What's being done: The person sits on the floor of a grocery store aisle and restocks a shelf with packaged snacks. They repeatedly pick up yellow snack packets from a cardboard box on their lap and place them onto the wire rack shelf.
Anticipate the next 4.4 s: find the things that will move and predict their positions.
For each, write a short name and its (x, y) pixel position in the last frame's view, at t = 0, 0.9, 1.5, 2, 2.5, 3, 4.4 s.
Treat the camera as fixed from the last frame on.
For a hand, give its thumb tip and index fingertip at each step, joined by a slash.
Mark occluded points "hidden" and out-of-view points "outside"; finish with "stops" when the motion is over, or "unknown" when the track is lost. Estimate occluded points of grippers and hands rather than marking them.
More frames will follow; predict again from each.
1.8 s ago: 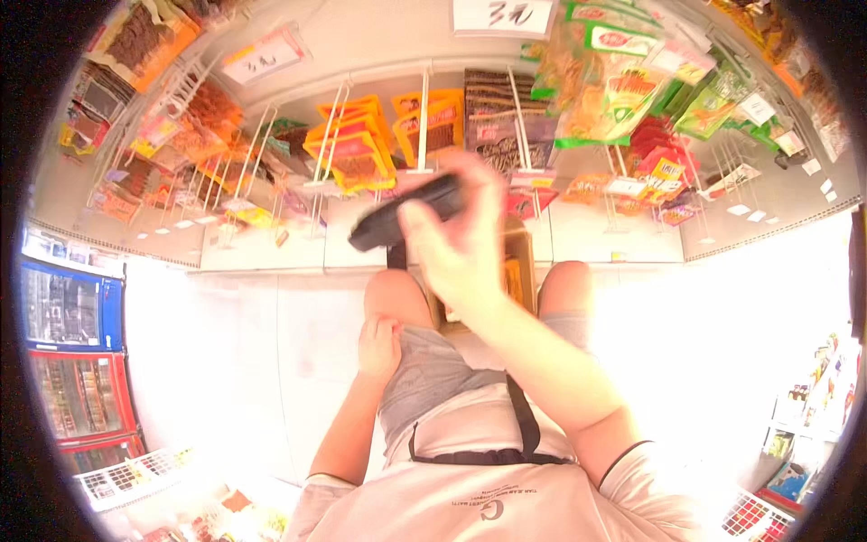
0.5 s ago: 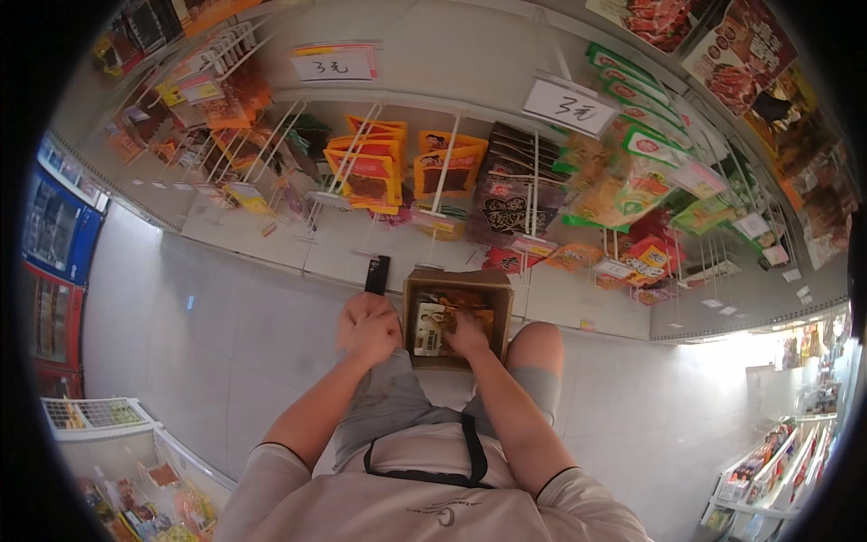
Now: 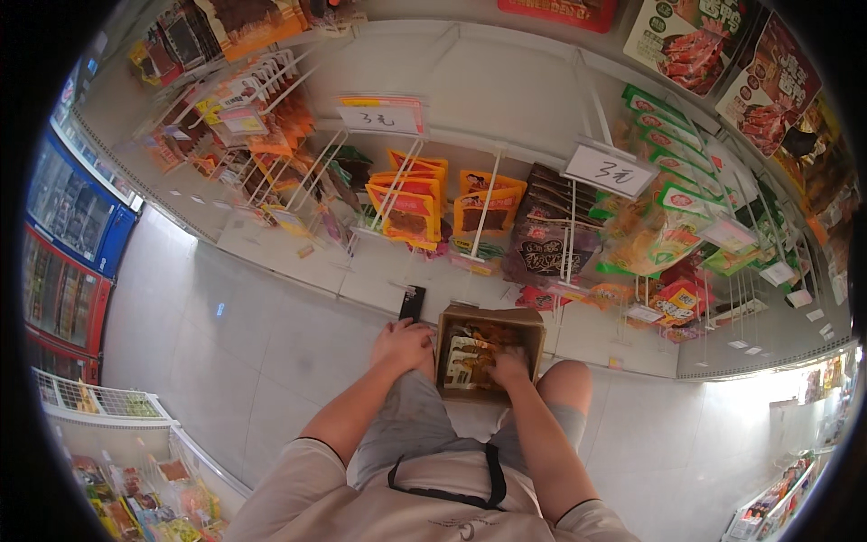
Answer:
yellow and cream snack packet: (477, 363) (492, 376) (366, 315) (299, 200) (293, 176) (290, 175) (331, 120)
left hand: (428, 346)/(431, 334) (440, 349)/(440, 345) (327, 280)/(332, 268) (261, 175)/(270, 169) (253, 154)/(260, 151) (253, 150)/(261, 148) (418, 284)/(420, 276)
right hand: (483, 370)/(495, 359) (505, 388)/(505, 387) (554, 388)/(567, 370) (553, 380)/(563, 365) stops

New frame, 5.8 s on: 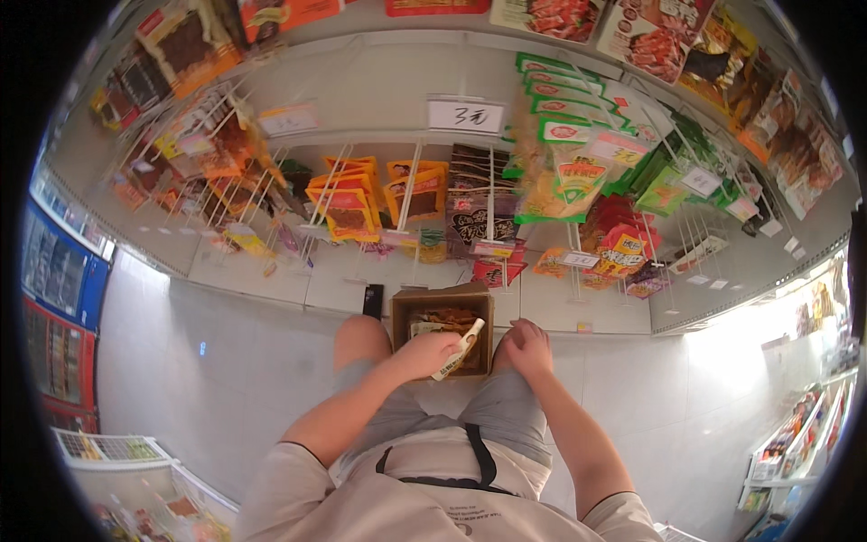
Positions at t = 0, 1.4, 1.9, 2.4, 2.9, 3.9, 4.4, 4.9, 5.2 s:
yellow and cream snack packet: (458, 348) (342, 300) (251, 210) (227, 194) (230, 188) (232, 189) (234, 186) (227, 192) (235, 186)
left hand: (458, 349)/(453, 350) (303, 279)/(307, 272) (214, 196)/(217, 189) (190, 181)/(194, 175) (194, 173)/(197, 167) (197, 171)/(200, 161) (208, 156)/(205, 159) (187, 153)/(196, 161) (198, 151)/(203, 153)
right hand: (506, 340)/(512, 326) (521, 359)/(520, 341) stops

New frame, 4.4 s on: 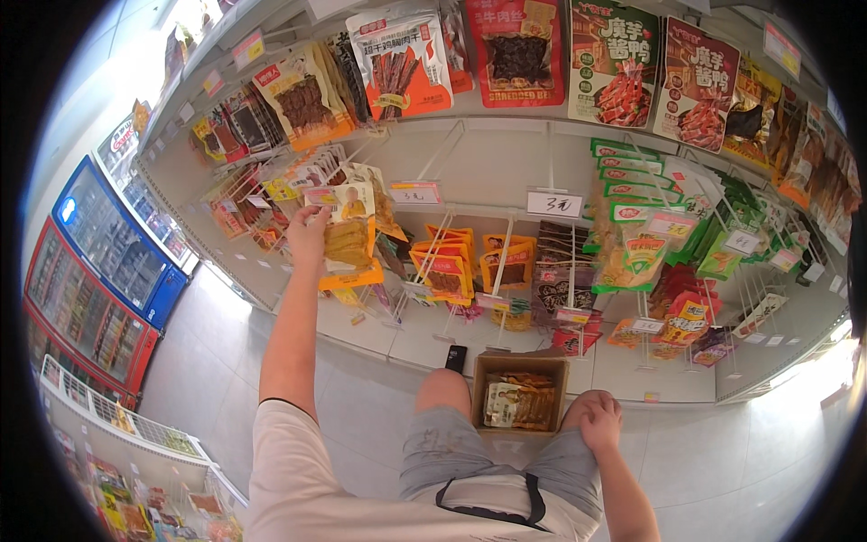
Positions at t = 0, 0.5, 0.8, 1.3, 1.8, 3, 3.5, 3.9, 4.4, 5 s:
yellow and cream snack packet: (345, 237) (339, 241) (347, 237) (373, 202) (372, 194) stops
yellow and cream snack packet: (518, 405) (518, 405) (518, 405) (518, 405) (518, 405) (528, 397) (562, 412) (562, 406) (549, 405) (364, 265)
left hand: (325, 207)/(320, 208) (306, 201)/(312, 209) (316, 201)/(319, 203) (363, 197)/(347, 192) (448, 303)/(449, 289) (509, 408)/(515, 400) (550, 411)/(562, 402) (555, 388)/(557, 378) (535, 390)/(533, 388) (337, 248)/(337, 241)

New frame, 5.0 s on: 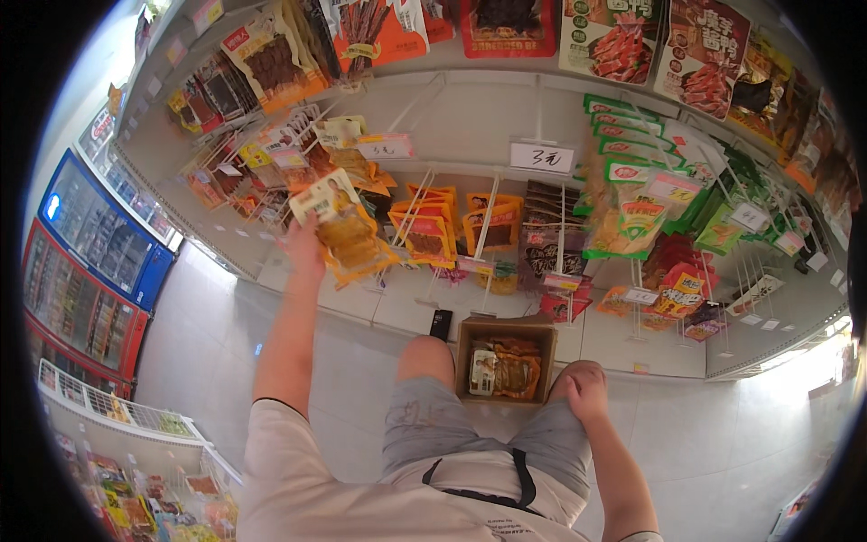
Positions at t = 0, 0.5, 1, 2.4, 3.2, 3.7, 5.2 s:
yellow and cream snack packet: (343, 228) (325, 199) (320, 199) (317, 197) (332, 186) (347, 148) (349, 152)
left hand: (313, 211)/(314, 204) (290, 180)/(292, 175) (287, 177)/(289, 173) (277, 168)/(283, 169) (295, 157)/(296, 157) (326, 158)/(307, 161) (451, 348)/(448, 342)
right hand: (569, 382)/(570, 376) (569, 382)/(571, 379) (569, 381)/(571, 377) (569, 380)/(571, 378) (569, 380)/(571, 379) (571, 381)/(572, 379) (517, 379)/(530, 358)

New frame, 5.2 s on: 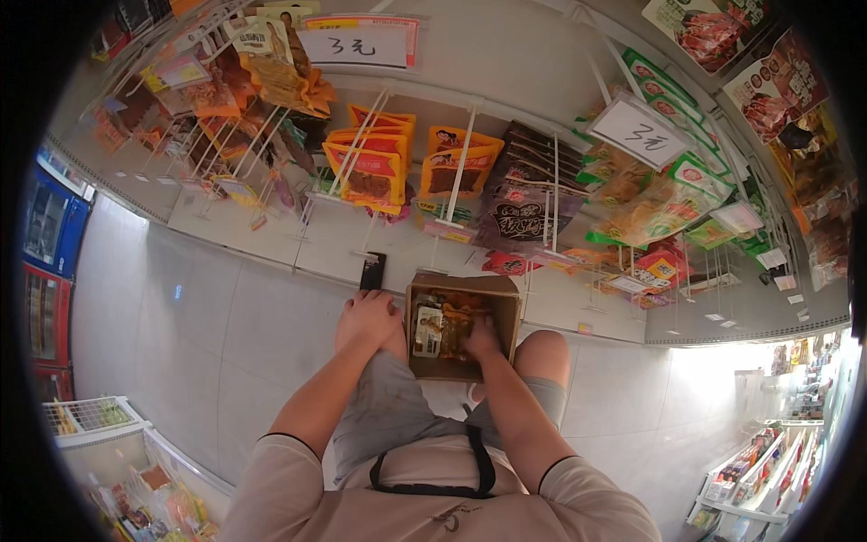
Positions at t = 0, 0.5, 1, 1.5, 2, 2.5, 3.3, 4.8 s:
yellow and cream snack packet: (444, 332) (445, 325) (465, 328) (450, 341) (401, 299) (259, 146) (243, 132) (240, 116)
left hand: (394, 311)/(389, 303) (394, 308)/(389, 304) (401, 301)/(392, 301) (405, 308)/(411, 313) (353, 281)/(360, 268) (201, 130)/(208, 118) (192, 107)/(200, 97) (170, 77)/(192, 78)
right hand: (461, 338)/(475, 314) (464, 343)/(466, 334) (485, 355)/(490, 359) (476, 371)/(476, 376) (495, 371)/(501, 360) (526, 353)/(533, 341) (529, 353)/(537, 340) (525, 356)/(531, 344)

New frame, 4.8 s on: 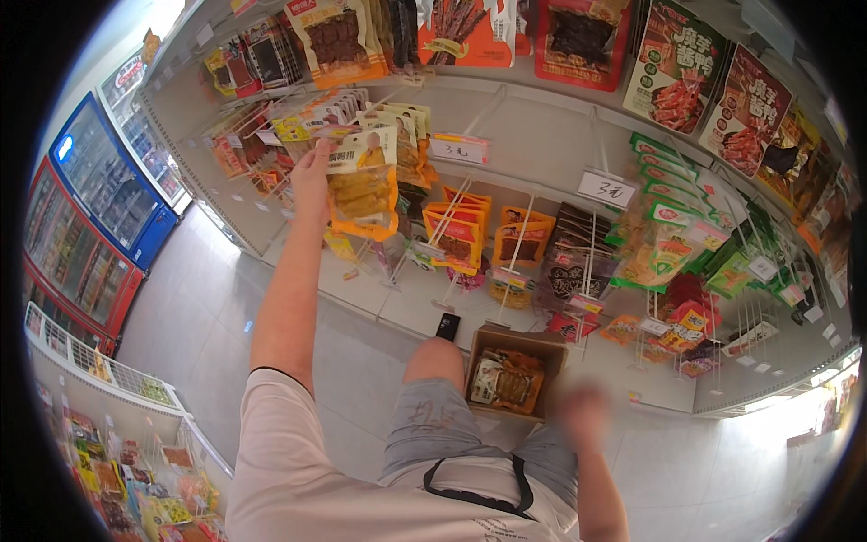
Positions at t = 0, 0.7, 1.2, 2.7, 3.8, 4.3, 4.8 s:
yellow and cream snack packet: (362, 183) (376, 170) (397, 146) (413, 128) stops
yellow and cream snack packet: (505, 383) (505, 383) (505, 383) (505, 383) (504, 378) (506, 371) (486, 401)
left hand: (319, 142)/(331, 147) (349, 148)/(351, 145) (403, 162)/(394, 137) (451, 353)/(451, 345) (455, 351)/(453, 345) (447, 347)/(450, 340) (462, 391)/(464, 383)
right hand: (567, 404)/(574, 394) (566, 403)/(573, 393) (570, 401)/(576, 395) (510, 395)/(514, 390) (511, 389)/(512, 381) (538, 393)/(539, 387) (505, 450)/(498, 448)

